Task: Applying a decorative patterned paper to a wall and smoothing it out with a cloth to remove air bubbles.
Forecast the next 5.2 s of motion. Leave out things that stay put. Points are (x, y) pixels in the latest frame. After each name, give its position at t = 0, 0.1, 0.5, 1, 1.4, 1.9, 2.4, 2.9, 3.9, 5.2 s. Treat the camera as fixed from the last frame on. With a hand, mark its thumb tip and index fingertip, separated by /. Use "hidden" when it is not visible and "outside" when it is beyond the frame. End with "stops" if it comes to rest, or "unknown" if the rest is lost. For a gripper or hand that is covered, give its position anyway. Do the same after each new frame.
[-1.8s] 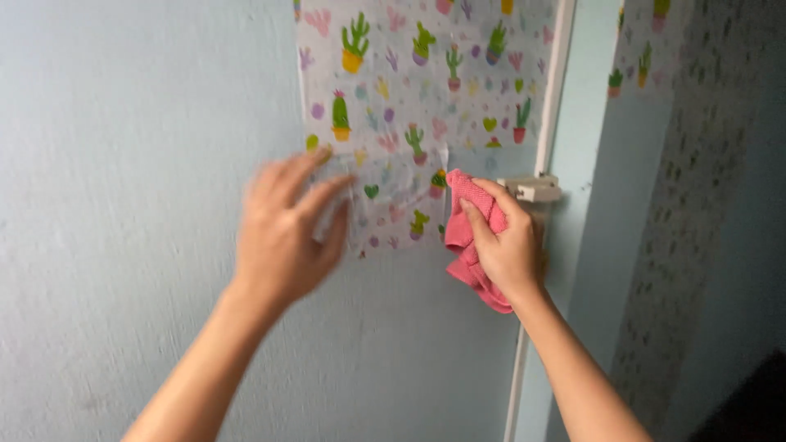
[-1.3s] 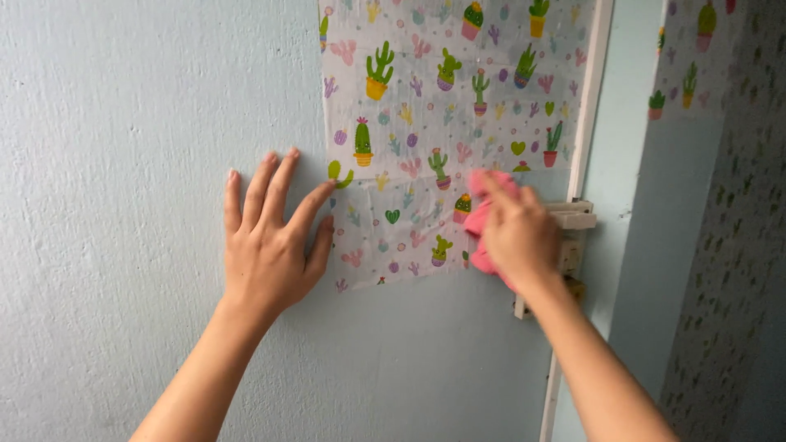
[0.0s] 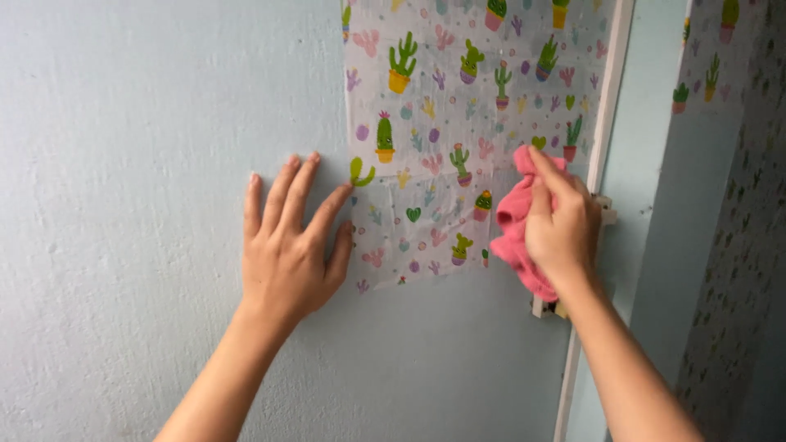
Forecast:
pink cloth: (521, 223) (496, 232) (453, 238) (474, 245) (457, 243) (456, 234) (447, 232) (438, 238) (416, 238) (360, 247)
left hand: (342, 221)/(346, 185) (341, 219)/(343, 185) (339, 222)/(338, 186) (336, 225)/(338, 189) (334, 235)/(340, 200) (333, 237)/(339, 201) (340, 240)/(337, 200) (339, 240)/(336, 200) (336, 238)/(337, 199) (322, 239)/(315, 189)
right hand: (543, 180)/(535, 148) (512, 190)/(506, 154) (458, 211)/(450, 176) (488, 209)/(478, 173) (471, 205)/(464, 171) (448, 198)/(467, 160) (460, 207)/(447, 169) (455, 210)/(437, 177) (429, 210)/(433, 173) (370, 218)/(361, 180)

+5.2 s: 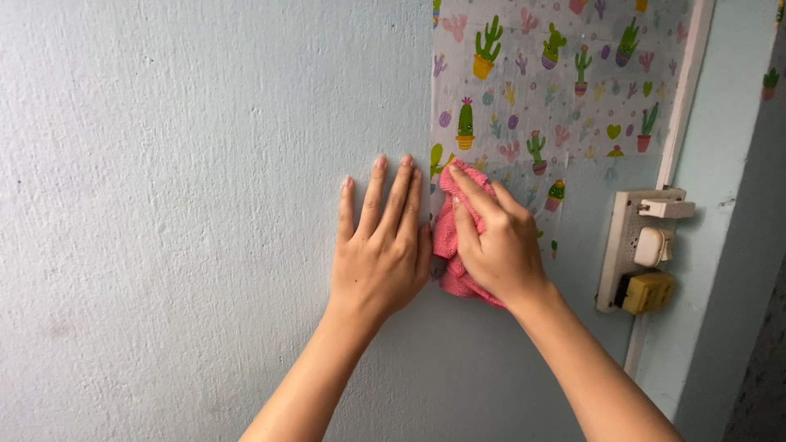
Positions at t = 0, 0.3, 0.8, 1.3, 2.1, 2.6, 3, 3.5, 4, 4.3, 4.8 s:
pink cloth: (452, 231) (443, 227) (501, 232) (461, 258) (457, 251) (483, 284) (453, 341) (452, 345) (486, 312) (473, 244) (479, 253)
left hand: (422, 221)/(418, 170) (415, 222)/(414, 170) (402, 222)/(412, 170) (413, 229)/(419, 178) (406, 227)/(421, 177) (410, 229)/(421, 180) (415, 232)/(425, 184) (447, 240)/(437, 181) (454, 244)/(446, 185) stops
right hand: (463, 202)/(456, 163) (451, 201)/(438, 171) (505, 201)/(514, 145) (464, 241)/(446, 206) (460, 242)/(442, 197) (493, 265)/(485, 224) (462, 335)/(435, 305) (462, 334)/(438, 305) (494, 289)/(474, 248) (487, 223)/(473, 181) (496, 228)/(469, 193)

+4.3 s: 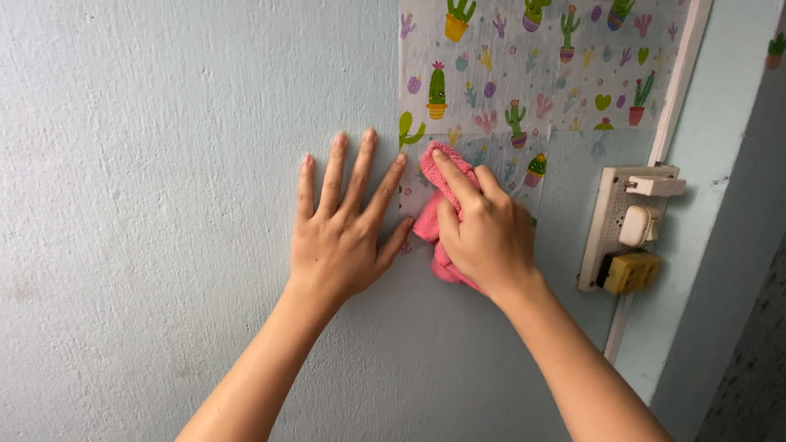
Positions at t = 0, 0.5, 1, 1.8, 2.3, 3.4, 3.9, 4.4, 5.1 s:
pink cloth: (438, 217) (444, 227) (441, 244) (429, 230) (429, 278) (400, 270) (431, 282) (416, 270) (401, 304)
left hand: (414, 214)/(405, 155) (410, 215)/(401, 155) (418, 220)/(403, 157) (365, 191)/(365, 196) (385, 120)/(378, 123) (374, 116)/(358, 148) (383, 155)/(365, 144) (379, 164)/(356, 153) (378, 161)/(353, 162)
right hand: (452, 197)/(440, 152) (462, 201)/(436, 165) (454, 221)/(434, 182) (432, 217)/(416, 169) (437, 264)/(422, 218) (410, 260)/(414, 210) (417, 244)/(418, 217) (406, 246)/(410, 225) (411, 279)/(399, 244)

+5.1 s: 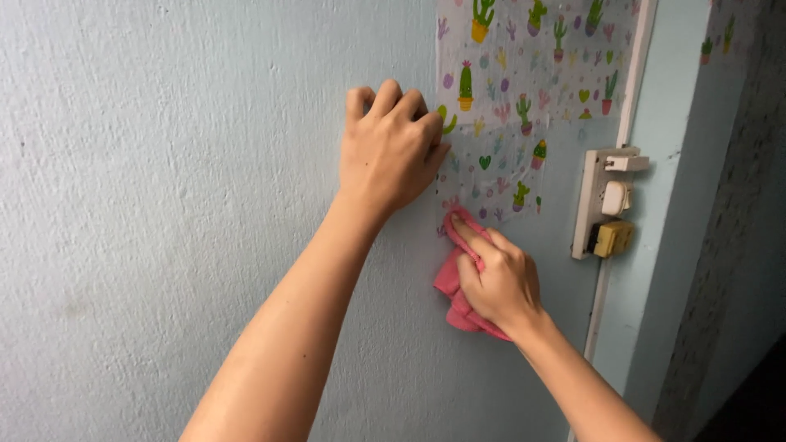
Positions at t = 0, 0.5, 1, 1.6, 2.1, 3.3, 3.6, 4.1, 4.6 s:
pink cloth: (459, 277) (500, 226) (482, 250) (501, 271) (473, 258) (529, 308) (502, 240) (524, 311) (500, 248)
left hand: (437, 145)/(423, 146) (453, 157)/(429, 134) (449, 152)/(429, 134) (450, 154)/(431, 137) (451, 152)/(431, 141) (451, 153)/(432, 144) (451, 153)/(430, 147) (448, 147)/(431, 150) (444, 159)/(433, 151)
right hand: (466, 254)/(449, 223) (513, 180)/(493, 137) (486, 211)/(472, 170) (504, 232)/(490, 204) (476, 223)/(471, 173) (518, 266)/(491, 241) (504, 196)/(482, 152) (520, 266)/(486, 244) (506, 205)/(494, 165)

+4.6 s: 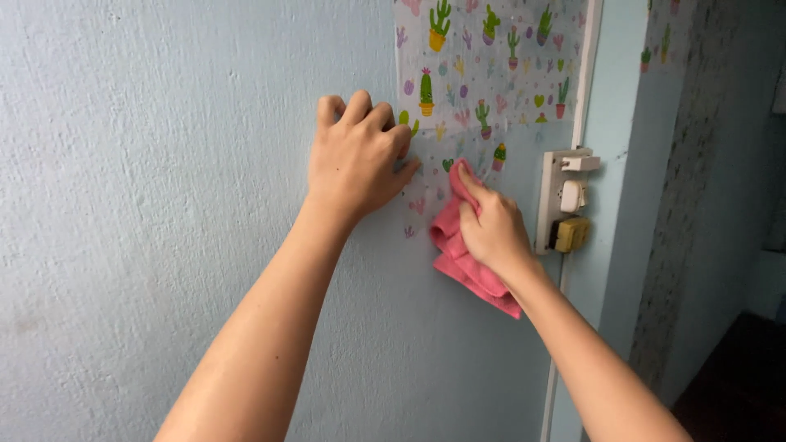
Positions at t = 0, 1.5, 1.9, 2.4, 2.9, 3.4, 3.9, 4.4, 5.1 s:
pink cloth: (462, 246) (506, 284) (480, 241) (508, 270) (488, 232) (522, 286) (493, 230) (536, 245) (513, 276)
left hand: (405, 163)/(393, 155) (407, 165)/(395, 157) (406, 163)/(392, 156) (404, 163)/(392, 155) (405, 161)/(392, 156) (403, 161)/(392, 156) (405, 162)/(392, 158) (408, 161)/(394, 158) (426, 149)/(408, 148)
right hand: (465, 205)/(454, 168) (478, 260)/(464, 228) (477, 239)/(469, 205) (488, 227)/(475, 197) (490, 201)/(482, 156) (509, 235)/(494, 205) (489, 201)/(482, 171) (531, 212)/(517, 189) (509, 252)/(500, 212)

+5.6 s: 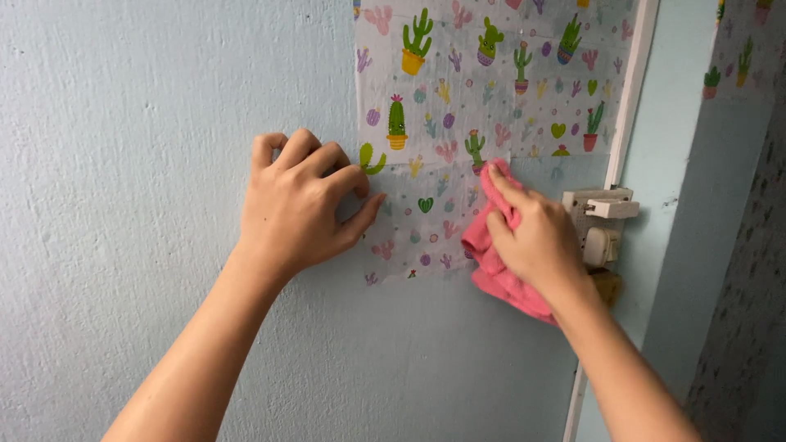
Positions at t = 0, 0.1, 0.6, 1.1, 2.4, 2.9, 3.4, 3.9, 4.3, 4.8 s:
pink cloth: (495, 249) (494, 273) (529, 279) (491, 302) (513, 236) (516, 309) (477, 261) (481, 334) (487, 346) (512, 424)
left hand: (380, 189)/(353, 191) (382, 188)/(355, 191) (386, 186)/(364, 190) (387, 188)/(365, 191) (383, 192)/(362, 195) (371, 192)/(362, 197) (365, 166)/(348, 179) (385, 191)/(357, 187) (495, 351)/(460, 321) (461, 353)/(473, 371)
right hand: (494, 209)/(489, 167) (495, 236)/(493, 194) (530, 236)/(514, 192) (493, 279)/(485, 235) (517, 190)/(510, 148) (510, 275)/(504, 236) (474, 233)/(464, 186) (478, 303)/(455, 263) (498, 314)/(493, 256) (519, 394)/(491, 304)

